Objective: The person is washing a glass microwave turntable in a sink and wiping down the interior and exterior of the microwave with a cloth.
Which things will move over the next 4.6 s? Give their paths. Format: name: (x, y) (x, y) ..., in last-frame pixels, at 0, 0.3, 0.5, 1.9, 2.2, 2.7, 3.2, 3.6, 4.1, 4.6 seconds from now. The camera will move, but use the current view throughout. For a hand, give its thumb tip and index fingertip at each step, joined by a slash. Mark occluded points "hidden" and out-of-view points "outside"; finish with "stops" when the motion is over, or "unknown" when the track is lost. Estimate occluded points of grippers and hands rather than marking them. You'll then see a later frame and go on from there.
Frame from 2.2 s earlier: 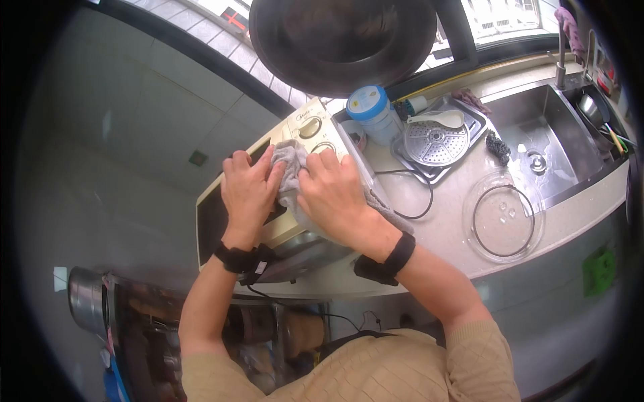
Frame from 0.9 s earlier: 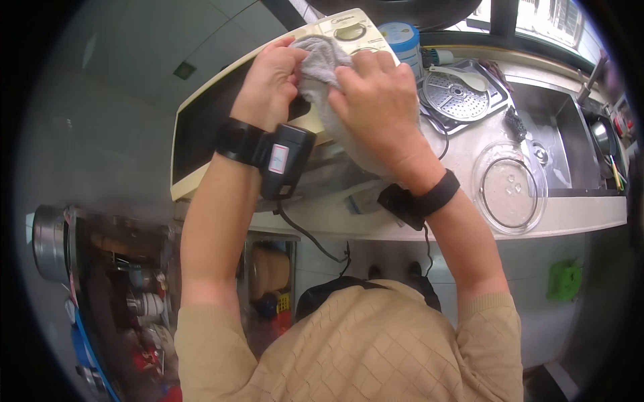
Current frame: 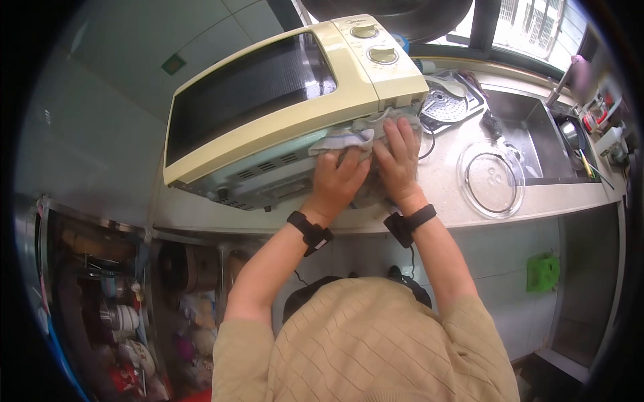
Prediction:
grey cleaning cloth: (360, 136) (373, 152) (379, 157) (401, 170) (411, 135) (388, 181) (374, 195) (354, 200) (337, 198) (329, 197)
left hand: (362, 163)/(367, 157) (368, 179)/(376, 172) (372, 189)/(381, 181) (376, 185)/(386, 174) (394, 167)/(406, 152) (351, 202)/(348, 189) (312, 217)/(311, 204) (280, 220)/(282, 214) (204, 196)/(208, 184) (208, 195)/(214, 183)
right hand: (380, 147)/(375, 141) (383, 166)/(380, 159) (393, 175)/(390, 168) (404, 167)/(404, 160) (415, 135)/(417, 119) (383, 192)/(387, 173) (343, 200)/(355, 183) (323, 204)/(334, 189) (303, 194)/(327, 180) (343, 183)/(356, 175)

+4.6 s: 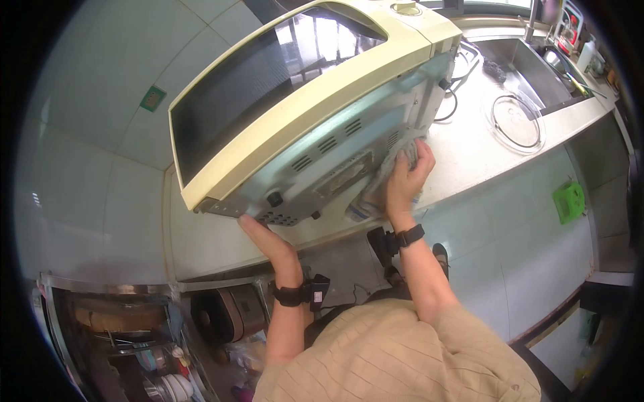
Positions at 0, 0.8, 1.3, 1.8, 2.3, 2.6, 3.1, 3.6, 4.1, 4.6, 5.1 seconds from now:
grey cleaning cloth: (387, 176) (363, 204) (411, 171) (396, 185) (420, 162) (423, 166) (417, 173) (413, 178) (430, 171) (437, 152) (465, 106)
left hand: (242, 217)/(242, 203) (343, 233)/(326, 219) (415, 185)/(408, 165) (360, 213)/(349, 210) (408, 173)/(400, 165) (400, 191)/(391, 186) (396, 202)/(385, 197) (395, 207)/(387, 202) (414, 192)/(400, 180) (433, 164)/(424, 150) (465, 119)/(463, 101)
right hand: (397, 156)/(409, 143) (337, 220)/(331, 210) (435, 159)/(430, 151) (384, 192)/(386, 183) (437, 150)/(435, 148) (435, 140)/(437, 122) (434, 135)/(439, 138) (406, 153)/(411, 151) (508, 76)/(508, 83) (538, 69)/(536, 56) (478, 112)/(468, 106)

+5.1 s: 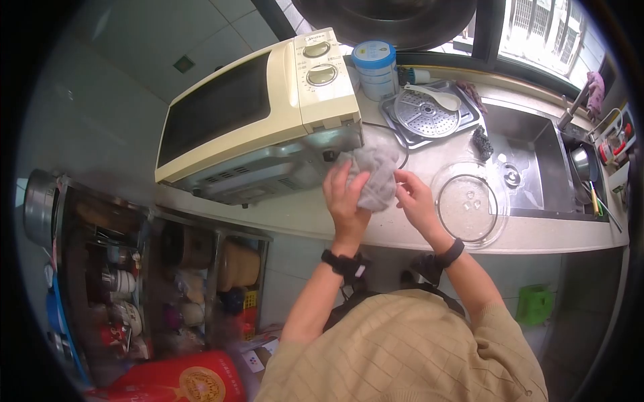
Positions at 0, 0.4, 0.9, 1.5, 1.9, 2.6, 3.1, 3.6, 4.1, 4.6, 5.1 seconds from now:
grey cleaning cloth: (372, 176) (381, 187) (379, 193) (349, 172) (344, 174) (355, 193) (347, 159) (344, 155) (322, 205) (242, 200) (184, 193)
left hand: (370, 186)/(366, 171) (374, 193)/(370, 179) (374, 202)/(367, 189) (336, 160)/(345, 163) (338, 164)/(340, 163) (348, 186)/(347, 185) (342, 159)/(325, 160) (351, 156)/(329, 159) (311, 197)/(296, 195) (245, 203)/(226, 200) (178, 189)/(164, 188)
right hand: (395, 184)/(393, 174) (413, 200)/(410, 193) (389, 206)/(396, 176) (349, 148)/(369, 144) (346, 150)/(364, 150) (358, 165)/(373, 171) (364, 133)/(365, 139) (371, 122)/(368, 133) (337, 188)/(343, 194) (256, 197)/(252, 186) (197, 175)/(187, 167)

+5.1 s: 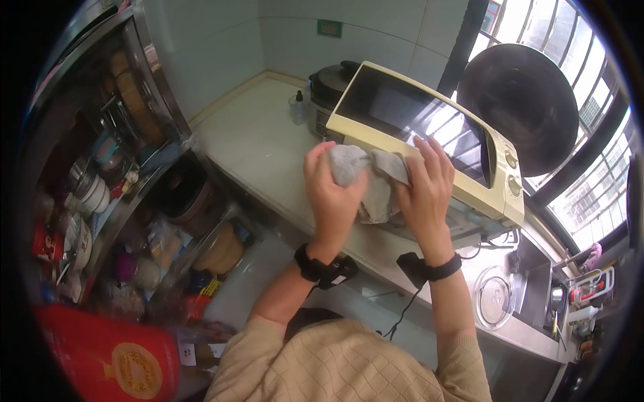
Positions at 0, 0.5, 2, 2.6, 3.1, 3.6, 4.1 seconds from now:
grey cleaning cloth: (369, 179) (358, 175) (360, 176) (378, 175) (378, 180) (380, 174) (296, 225)
left hand: (361, 166)/(339, 147) (350, 159)/(336, 130) (342, 171)/(330, 133) (341, 173)/(328, 133) (336, 173)/(328, 136) (344, 169)/(333, 129) (290, 210)/(296, 199)
right hand: (406, 176)/(410, 161) (409, 164)/(404, 149) (398, 156)/(403, 149) (417, 142)/(420, 139) (431, 152)/(435, 148) (419, 123)/(418, 124) (300, 196)/(303, 189)

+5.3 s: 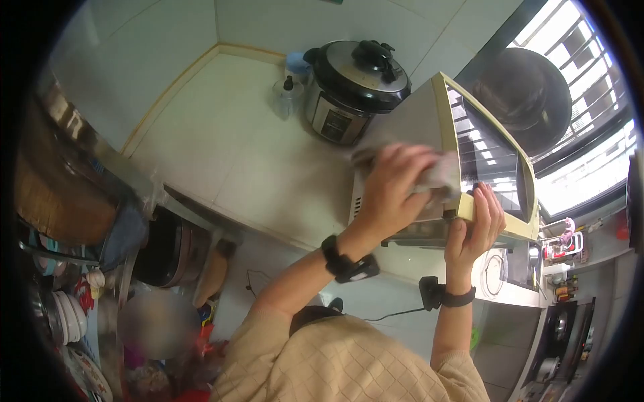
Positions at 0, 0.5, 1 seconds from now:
grey cleaning cloth: (423, 173) (358, 179) (394, 222)
left hand: (418, 179)/(425, 155) (365, 189)/(366, 166) (387, 223)/(388, 204)

